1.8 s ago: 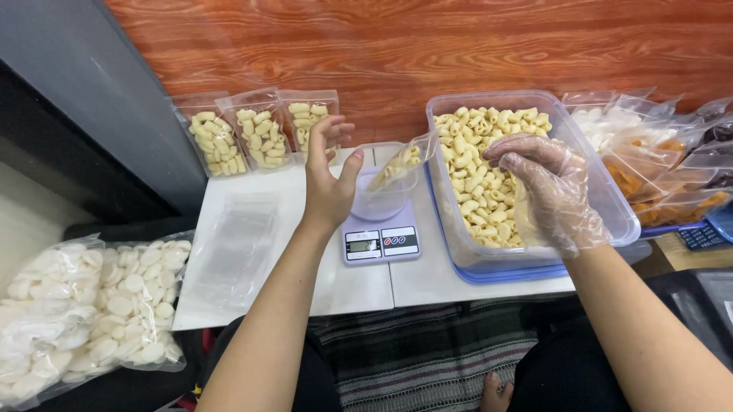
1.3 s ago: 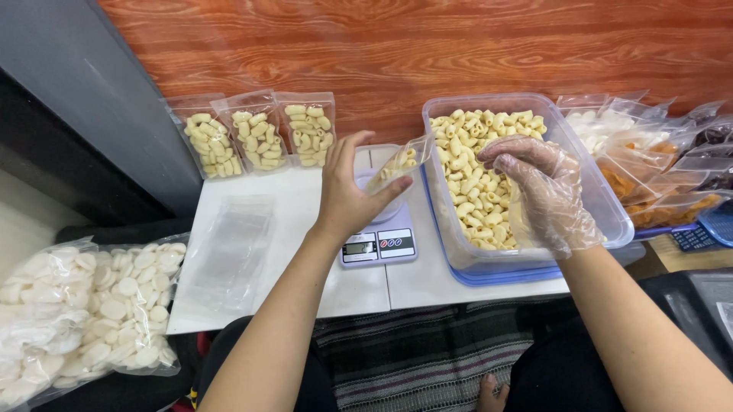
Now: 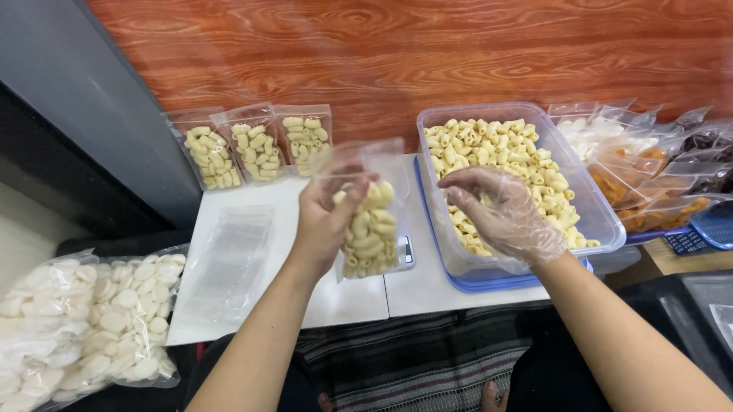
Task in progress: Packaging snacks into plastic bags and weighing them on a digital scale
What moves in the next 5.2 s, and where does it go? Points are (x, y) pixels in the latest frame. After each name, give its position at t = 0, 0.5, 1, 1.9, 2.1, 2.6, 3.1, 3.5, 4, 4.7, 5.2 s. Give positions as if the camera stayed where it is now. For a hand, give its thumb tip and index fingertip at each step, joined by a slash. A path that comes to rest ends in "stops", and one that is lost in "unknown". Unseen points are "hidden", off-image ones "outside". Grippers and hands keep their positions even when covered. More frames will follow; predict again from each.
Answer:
clear zip bag filled with macaroni snacks: (366, 215) (382, 260) (393, 261) (389, 268) (389, 268) (390, 267) (412, 263) (416, 306) (426, 290) (411, 282) (387, 286)
left hand: (371, 184)/(366, 167) (402, 218)/(403, 209) (410, 226)/(404, 209) (414, 236)/(403, 203) (413, 235)/(397, 197) (407, 225)/(385, 188) (406, 232)/(386, 185) (410, 264)/(415, 217) (409, 261)/(415, 203) (403, 247)/(404, 205) (402, 245)/(400, 214)
right hand: (450, 188)/(440, 186) (420, 220)/(423, 220) (428, 221)/(425, 228) (419, 229)/(419, 232) (419, 230)/(418, 232) (433, 226)/(433, 233) (431, 227)/(435, 231) (433, 259)/(431, 262) (430, 257)/(430, 260) (424, 242)/(426, 247) (417, 261)/(421, 260)

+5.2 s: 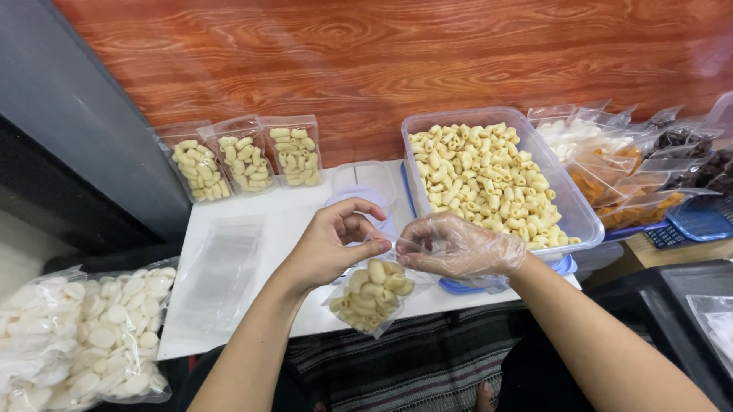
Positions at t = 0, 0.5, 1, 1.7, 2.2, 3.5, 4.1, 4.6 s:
clear zip bag filled with macaroni snacks: (372, 288) (382, 286) (371, 285) (367, 284) (375, 284) (393, 258) (397, 255) (392, 284)
left hand: (387, 248)/(384, 218) (390, 232)/(395, 232) (390, 236)/(396, 237) (383, 228)/(389, 232) (393, 238)/(395, 240) (383, 214)/(387, 212) (386, 218)/(387, 214) (401, 225)/(401, 231)
right hand: (402, 263)/(405, 262) (408, 248)/(414, 250) (396, 249)/(399, 251) (399, 246)/(404, 250) (405, 248)/(407, 255) (419, 214)/(429, 231) (415, 221)/(415, 230) (411, 245)/(409, 245)

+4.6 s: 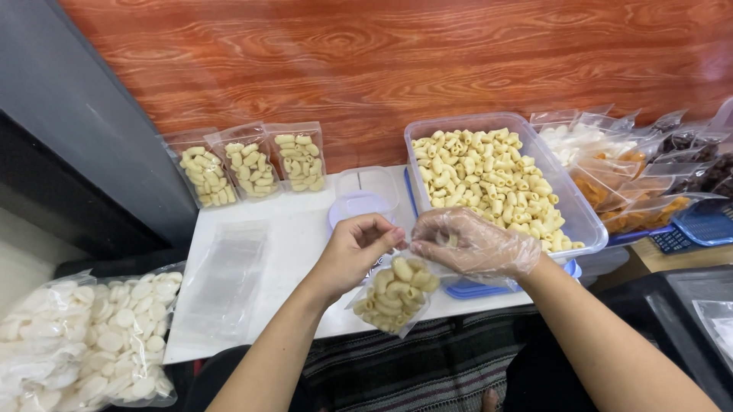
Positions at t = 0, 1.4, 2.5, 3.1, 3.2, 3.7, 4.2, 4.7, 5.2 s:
clear zip bag filled with macaroni snacks: (395, 288) (348, 211) (338, 157) (338, 156) (338, 153) (336, 158) (335, 161) (336, 152) (341, 151)
clear zip bag filled with macaroni snacks: (299, 158) (299, 158) (299, 158) (299, 158) (299, 158) (299, 158) (299, 158) (289, 160) (287, 145)
left hand: (403, 229)/(403, 236) (265, 172)/(271, 160) (290, 187)/(281, 182) (292, 192)/(282, 183) (293, 193)/(283, 184) (295, 197)/(284, 185) (298, 207)/(290, 195) (299, 170)/(282, 151) (318, 169)/(294, 142)
right hand: (414, 249)/(412, 249) (370, 183)/(366, 193) (335, 132)/(344, 131) (341, 131)/(348, 125) (337, 128)/(349, 124) (333, 133)/(345, 126) (337, 144)/(343, 137) (339, 122)/(346, 122) (338, 118)/(340, 118)

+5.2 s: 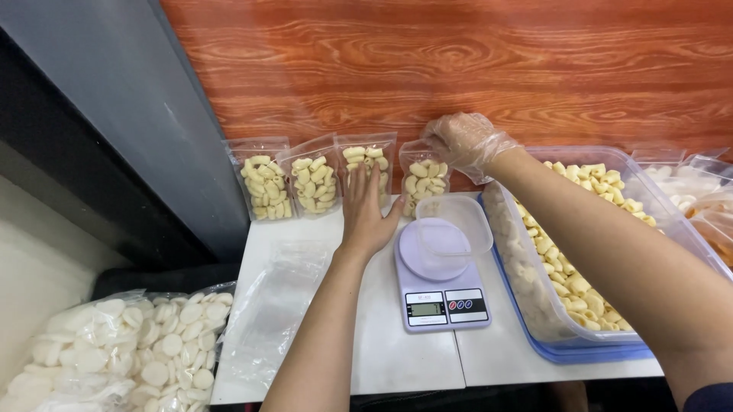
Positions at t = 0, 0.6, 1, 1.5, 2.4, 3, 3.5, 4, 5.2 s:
left hand: (405, 199)/(378, 165) (388, 186)/(369, 163) (353, 169)/(328, 172) (327, 164)/(299, 166) (342, 168)/(329, 164) (351, 177)/(341, 173) (363, 189)/(355, 187) (418, 208)/(419, 205) (481, 274)/(466, 257)
right hand: (428, 142)/(427, 142) (414, 155)/(403, 134) (394, 153)/(392, 142) (393, 152)/(392, 147) (437, 158)/(433, 150) (435, 146)/(434, 141) (433, 140)/(436, 130) (415, 181)/(414, 179) (291, 340)/(284, 319)

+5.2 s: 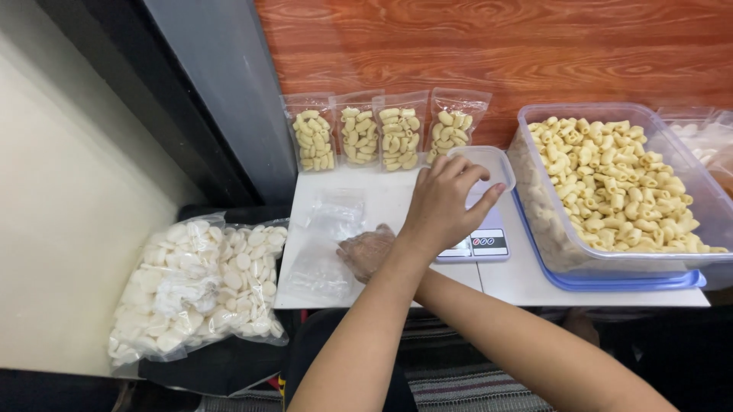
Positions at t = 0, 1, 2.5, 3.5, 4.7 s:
clear plastic zip bag: (332, 246) (548, 178) (542, 203) (545, 176) (486, 181)
left hand: (501, 187)/(488, 178) (561, 214)/(541, 221) (567, 245)/(569, 156) (504, 206)/(526, 135) (487, 148)/(480, 133)
right hand: (337, 258)/(330, 244) (562, 201)/(560, 198) (552, 206)/(529, 197) (564, 183)/(541, 191) (576, 205)/(573, 181)

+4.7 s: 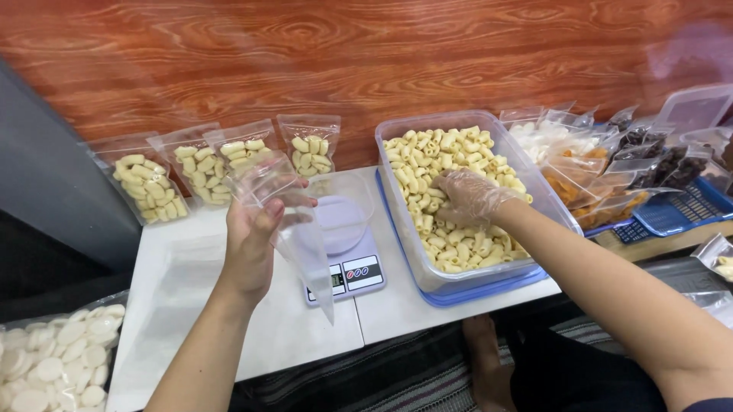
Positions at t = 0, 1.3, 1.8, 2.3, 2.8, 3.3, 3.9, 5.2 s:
clear plastic zip bag: (294, 229) (311, 246) (339, 260) (361, 271) (378, 275) (372, 273) (332, 242) (314, 208)
left hand: (273, 198)/(289, 171) (305, 203)/(301, 182) (359, 229)/(336, 190) (399, 257)/(360, 214) (418, 265)/(371, 216) (414, 263)/(366, 214) (375, 251)/(327, 194) (303, 196)/(315, 187)
right hand: (437, 214)/(433, 188) (425, 209)/(420, 195) (438, 174)/(431, 183) (435, 128)/(433, 161) (409, 119)/(398, 169) (392, 149)/(402, 178) (360, 247)/(344, 242) (367, 211)/(342, 213)

